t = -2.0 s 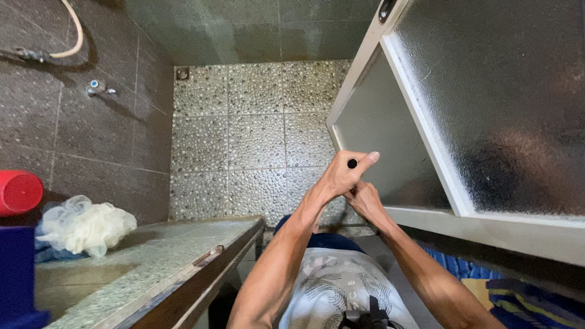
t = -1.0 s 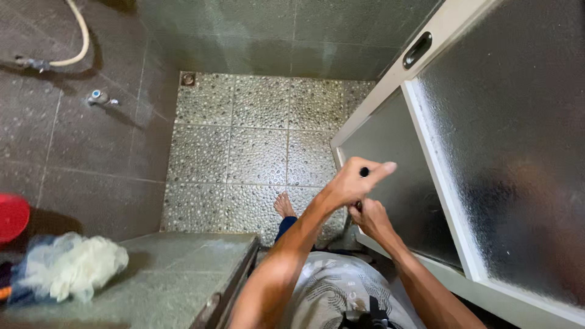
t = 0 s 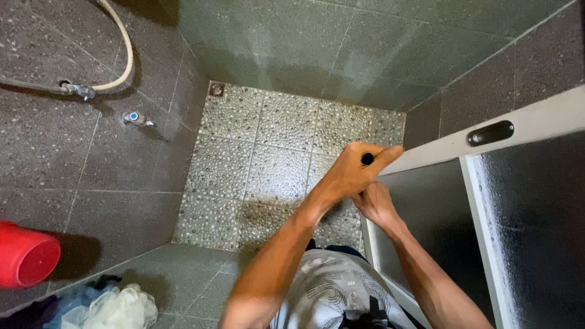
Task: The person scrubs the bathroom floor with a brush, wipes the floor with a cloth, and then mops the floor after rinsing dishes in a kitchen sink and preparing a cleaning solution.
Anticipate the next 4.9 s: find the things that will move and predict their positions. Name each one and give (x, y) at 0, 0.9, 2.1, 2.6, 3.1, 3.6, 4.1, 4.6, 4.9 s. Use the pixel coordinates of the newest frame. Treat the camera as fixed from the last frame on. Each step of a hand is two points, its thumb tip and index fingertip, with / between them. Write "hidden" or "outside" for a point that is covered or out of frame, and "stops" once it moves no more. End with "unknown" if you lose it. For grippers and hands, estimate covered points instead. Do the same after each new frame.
floor brush with long metal handle: (364, 181) (299, 142) (286, 163) (300, 219) (289, 158) (276, 189) (273, 125) (242, 154) (234, 171)
left hand: (398, 156)/(378, 177) (373, 156)/(354, 164) (285, 177)/(277, 173) (304, 222)/(288, 230) (291, 157)/(286, 157) (287, 177)/(271, 179) (282, 123)/(273, 121) (250, 151)/(244, 151) (245, 168)/(240, 168)
right hand: (352, 193)/(360, 193) (301, 148)/(302, 141) (282, 127)/(278, 133) (297, 177)/(296, 184) (304, 133)/(296, 137) (290, 145)/(283, 151) (290, 113)/(278, 116) (255, 109)/(246, 115) (236, 133)/(231, 139)

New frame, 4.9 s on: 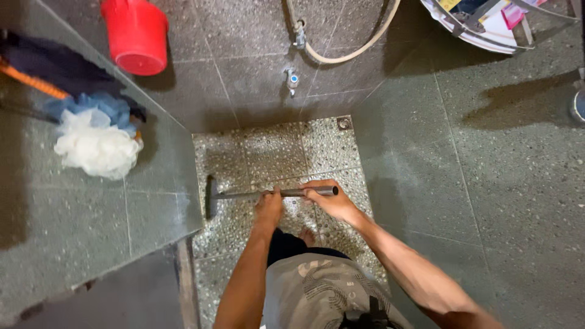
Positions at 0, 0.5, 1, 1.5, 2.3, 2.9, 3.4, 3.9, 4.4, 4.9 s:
floor brush with long metal handle: (271, 194) (316, 156) (250, 123) (280, 119) (372, 155) (424, 232) (407, 280) (417, 224) (442, 247) (428, 277)
left hand: (277, 198)/(275, 191) (323, 171)/(323, 159) (257, 133)/(256, 130) (287, 140)/(289, 127) (385, 168)/(395, 166) (459, 216)/(459, 205) (433, 262)/(430, 254) (464, 250)/(457, 246) (486, 233)/(481, 235) (458, 268)/(455, 266)
right hand: (306, 192)/(299, 188) (324, 172)/(318, 164) (282, 114)/(275, 109) (297, 112)/(292, 110) (370, 180)/(389, 167) (400, 243)/(410, 244) (395, 277)/(399, 282) (427, 238)/(417, 228) (422, 247)/(427, 254) (420, 265)/(418, 270)

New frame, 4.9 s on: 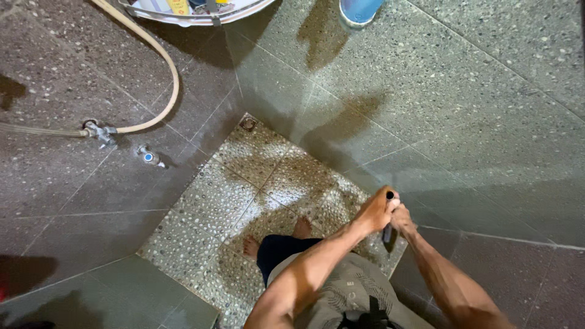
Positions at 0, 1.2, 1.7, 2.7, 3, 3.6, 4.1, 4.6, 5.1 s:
floor brush with long metal handle: (390, 216) (370, 192) (339, 189) (355, 192) (354, 203) (302, 174) (370, 199) (369, 213) (314, 171)
left hand: (398, 201)/(395, 199) (368, 173)/(368, 175) (354, 170)/(350, 166) (376, 188)/(373, 180) (358, 191)/(356, 186) (358, 184)/(354, 176) (402, 192)/(394, 182) (368, 193)/(365, 190) (356, 187)/(354, 177)
right hand: (382, 205)/(385, 207) (366, 196)/(371, 187) (332, 175)/(333, 168) (352, 186)/(354, 173) (346, 197)/(345, 191) (330, 158)/(313, 160) (365, 188)/(363, 172) (354, 209)/(360, 202) (312, 176)/(311, 167)

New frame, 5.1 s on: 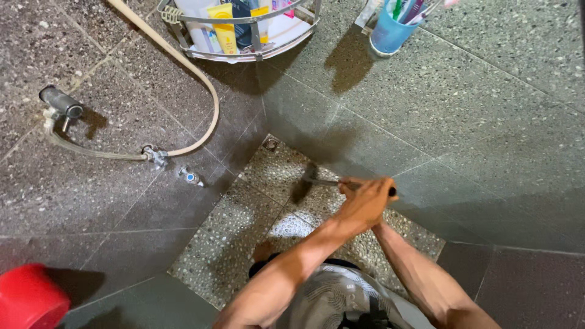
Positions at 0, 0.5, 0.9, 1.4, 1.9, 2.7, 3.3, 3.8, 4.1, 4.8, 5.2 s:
floor brush with long metal handle: (347, 186) (340, 197) (365, 251) (342, 266) (314, 213) (322, 266) (273, 185) (278, 197) (306, 226) (303, 169) (372, 210)
left hand: (392, 198)/(389, 188) (399, 237)/(395, 218) (368, 236)/(369, 231) (356, 250)/(356, 244) (363, 283)/(364, 267) (322, 244)/(326, 241) (297, 218)/(303, 216) (275, 209)/(284, 200) (288, 201)/(292, 194) (350, 198)/(350, 186) (373, 190)/(377, 178)
right hand: (343, 191)/(341, 182) (337, 199)/(339, 192) (357, 251)/(366, 247) (339, 256)/(348, 258) (314, 212)/(313, 208) (319, 265)/(324, 267) (281, 196)/(278, 186) (300, 207)/(300, 198) (315, 224)/(323, 225) (315, 186)/(314, 172) (373, 211)/(376, 207)

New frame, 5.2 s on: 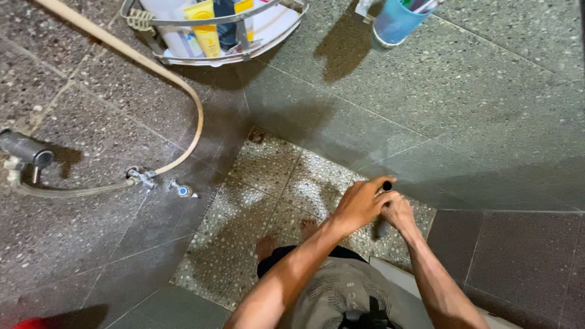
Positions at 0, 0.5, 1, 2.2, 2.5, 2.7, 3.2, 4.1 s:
floor brush with long metal handle: (385, 206) (378, 199) (324, 171) outside outside outside outside outside
left hand: (394, 192)/(394, 178) (394, 183)/(384, 177) (383, 189)/(371, 176) outside outside outside outside outside
right hand: (381, 202)/(383, 197) (367, 187)/(370, 185) (325, 173)/(319, 167) (298, 307)/(283, 308) outside outside outside outside

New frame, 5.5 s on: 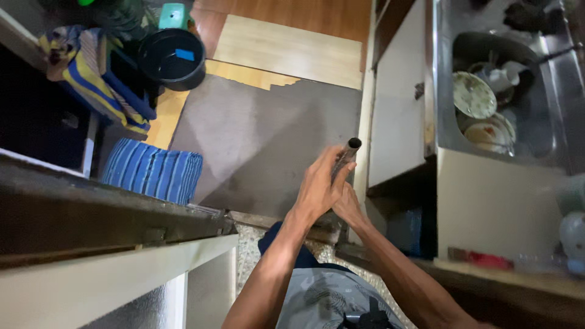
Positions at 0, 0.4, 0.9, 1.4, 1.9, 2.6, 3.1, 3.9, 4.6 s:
floor brush with long metal handle: (340, 178) (325, 117) (287, 22) outside outside outside outside outside outside
left hand: (351, 166)/(344, 149) (329, 101)/(326, 90) outside outside outside outside outside outside outside
right hand: (324, 185)/(327, 181) (309, 136)/(314, 126) (284, 50)/(287, 37) (263, 1)/outside outside outside outside outside outside

